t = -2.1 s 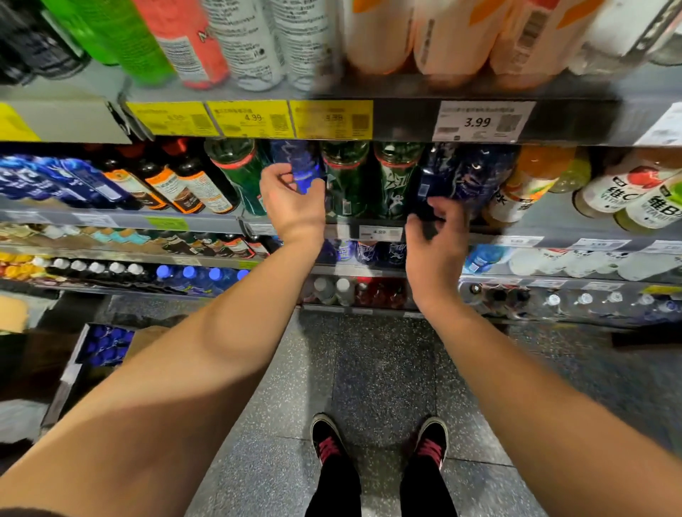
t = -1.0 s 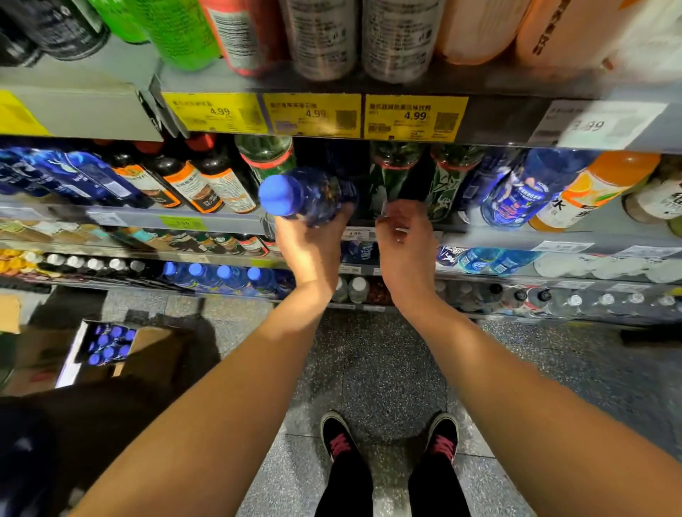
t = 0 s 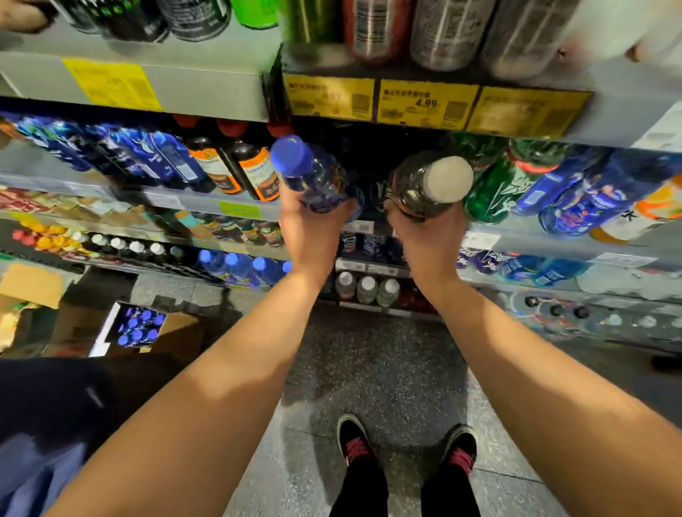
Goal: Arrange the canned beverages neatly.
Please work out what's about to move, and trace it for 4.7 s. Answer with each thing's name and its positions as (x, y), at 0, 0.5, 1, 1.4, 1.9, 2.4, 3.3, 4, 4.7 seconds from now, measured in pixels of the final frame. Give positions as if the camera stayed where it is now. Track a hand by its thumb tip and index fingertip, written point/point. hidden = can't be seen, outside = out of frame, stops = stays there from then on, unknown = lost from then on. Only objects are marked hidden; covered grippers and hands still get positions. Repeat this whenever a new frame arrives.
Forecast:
blue drink bottle: (318, 179) (344, 159) stops
green bottle with pale cap: (424, 187) (469, 230) (624, 283) outside outside (646, 304) (556, 288) (623, 194) (621, 180)
blue drink bottle: (602, 197) (602, 197) (602, 197) (606, 182) (614, 183) (500, 233) (399, 158) (413, 166) (404, 163)
left hand: (350, 205)/(314, 181) (371, 179)/(333, 160) (584, 222)/(553, 197) (643, 199)/(583, 176) (644, 206)/(597, 183) (543, 243)/(514, 236) (435, 170)/(386, 161) (467, 193)/(439, 188) (550, 188)/(504, 153)
right hand: (388, 203)/(431, 179) (435, 245)/(470, 222) (566, 285)/(618, 266) (650, 325)/outside (640, 333)/outside (598, 311)/(660, 301) (522, 291)/(566, 275) (592, 207)/(652, 200) (597, 199)/(659, 191)

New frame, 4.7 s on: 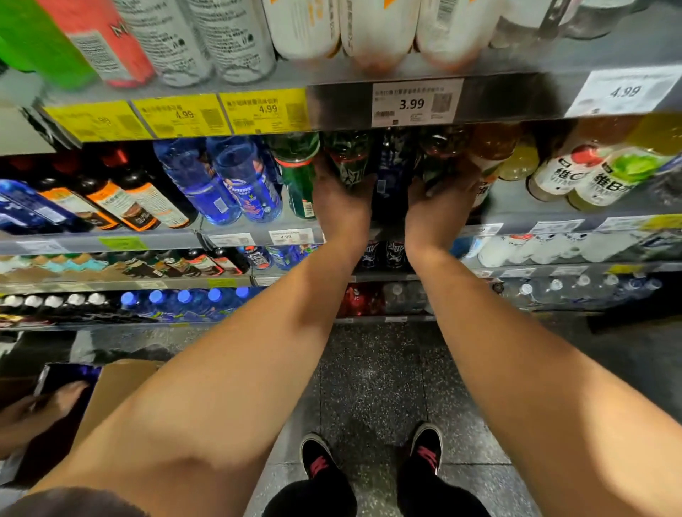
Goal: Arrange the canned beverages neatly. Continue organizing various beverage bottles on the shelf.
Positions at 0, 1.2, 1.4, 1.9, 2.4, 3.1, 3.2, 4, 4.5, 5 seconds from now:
green bottle with pale cap: (298, 173) (288, 171) (278, 189) (241, 206) (218, 240) (195, 241) (205, 237) (370, 175) (385, 168) (393, 170)
blue drink bottle: (392, 168) (382, 153) (386, 155) (381, 164) (357, 218) (289, 167) (290, 168) (293, 185) stops
left hand: (371, 174)/(327, 150) (317, 180)/(279, 174) (312, 191)/(262, 181) (284, 206)/(229, 202) (260, 242)/(213, 235) (235, 251)/(188, 237) (242, 249)/(197, 234) (396, 192)/(352, 191) (397, 174)/(349, 161) (395, 179)/(361, 168)
right hand: (413, 177)/(462, 162) (362, 177)/(403, 155) (357, 182)/(408, 159) (352, 185)/(404, 166) (313, 227)/(349, 220) (271, 192)/(320, 165) (278, 195)/(319, 168) (432, 219)/(432, 216) (440, 214)/(438, 213) (436, 204)/(433, 201)

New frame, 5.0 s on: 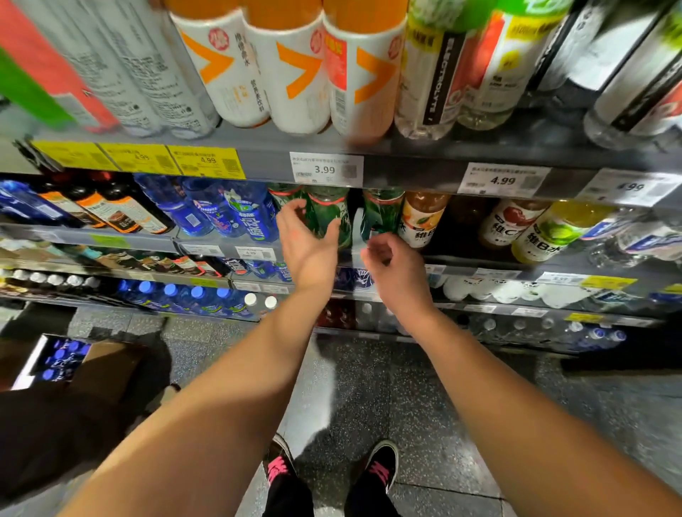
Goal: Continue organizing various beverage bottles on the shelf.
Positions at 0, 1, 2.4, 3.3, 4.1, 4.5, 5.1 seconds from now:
left hand: (335, 219)/(306, 206) outside unknown
right hand: (365, 246)/(366, 243) outside unknown

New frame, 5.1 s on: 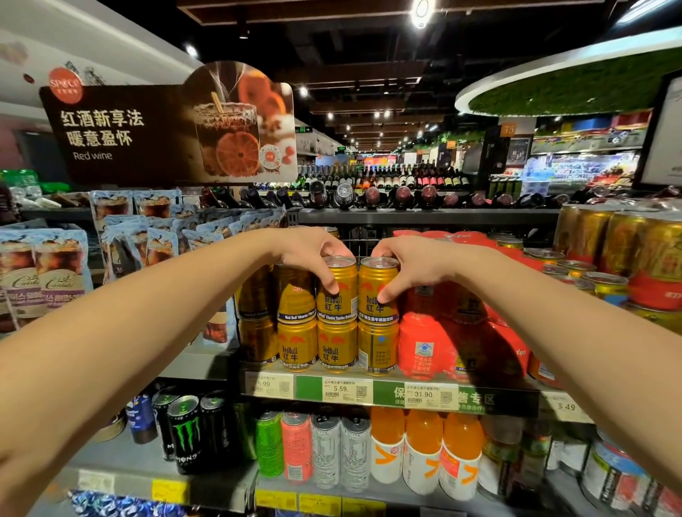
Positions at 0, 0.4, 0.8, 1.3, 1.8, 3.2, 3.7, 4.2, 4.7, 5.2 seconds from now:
left hand: (336, 293)/(354, 271) (359, 272)/(355, 242) (425, 354)/(414, 328) outside outside outside outside outside outside outside
right hand: (378, 300)/(373, 265) (371, 304)/(369, 242) (427, 379)/(438, 320) outside outside outside outside outside outside outside

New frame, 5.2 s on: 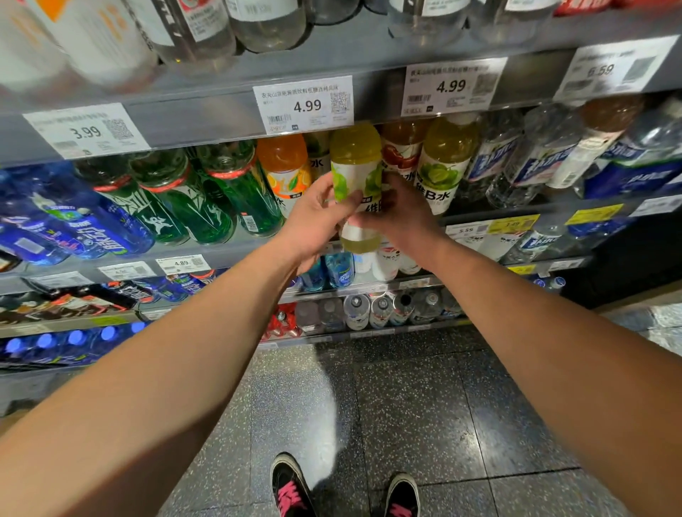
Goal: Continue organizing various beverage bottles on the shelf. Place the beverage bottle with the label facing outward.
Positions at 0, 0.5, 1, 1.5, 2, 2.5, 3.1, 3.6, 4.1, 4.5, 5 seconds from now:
yellow vitamin drink bottle: (357, 187) (351, 166) (349, 175) (349, 175) hidden hidden hidden hidden hidden hidden hidden
left hand: (359, 199)/(360, 182) (355, 199)/(345, 183) (343, 200)/(323, 180) (240, 109)/(217, 77) unknown
right hand: (351, 220)/(365, 184) (342, 204)/(367, 169) (354, 221)/(370, 193) (241, 129)/(259, 87) unknown

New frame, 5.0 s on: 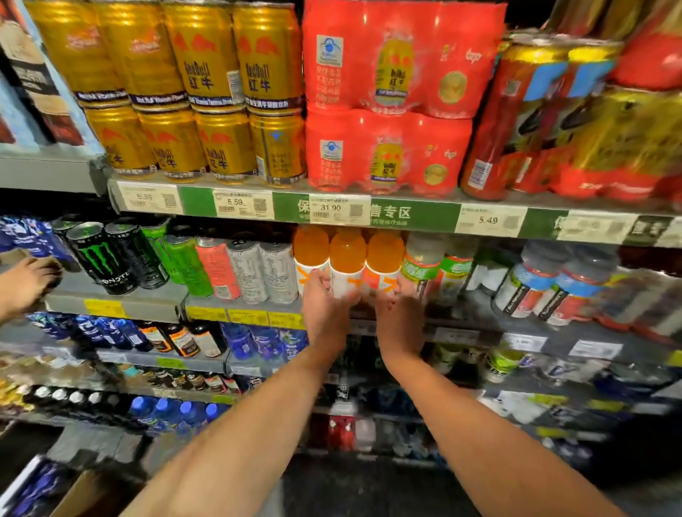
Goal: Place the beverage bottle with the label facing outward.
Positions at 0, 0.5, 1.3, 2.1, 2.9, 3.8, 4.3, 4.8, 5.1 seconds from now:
green-label electrolyte bottle: (421, 267) (421, 267) (420, 267) (420, 269) (431, 270) (446, 272) (453, 275) stops
green-label electrolyte bottle: (455, 271) (455, 271) (456, 266) (455, 267) (482, 274) stops
blue-label electrolyte bottle: (530, 280) (530, 280) (530, 280) (530, 280) (530, 280) (530, 280) (525, 278) (513, 280) (509, 278)
blue-label electrolyte bottle: (572, 286) (572, 286) (572, 286) (572, 286) (572, 286) (572, 286) (572, 282) (546, 280) (541, 279)
left hand: (363, 289)/(338, 282) (371, 292)/(353, 293) (435, 287)/(408, 273) (438, 288)/(406, 271) (445, 287)/(408, 271) (469, 295)/(441, 286) (547, 300)/(508, 273) (531, 305)/(503, 289) (530, 303)/(499, 289)
right hand: (381, 288)/(384, 279) (404, 294)/(410, 289) (442, 285)/(464, 269) (438, 283)/(462, 271) (464, 292)/(484, 281) (536, 301)/(548, 302) (557, 300)/(582, 281) (541, 309)/(560, 291) (543, 306)/(558, 287)

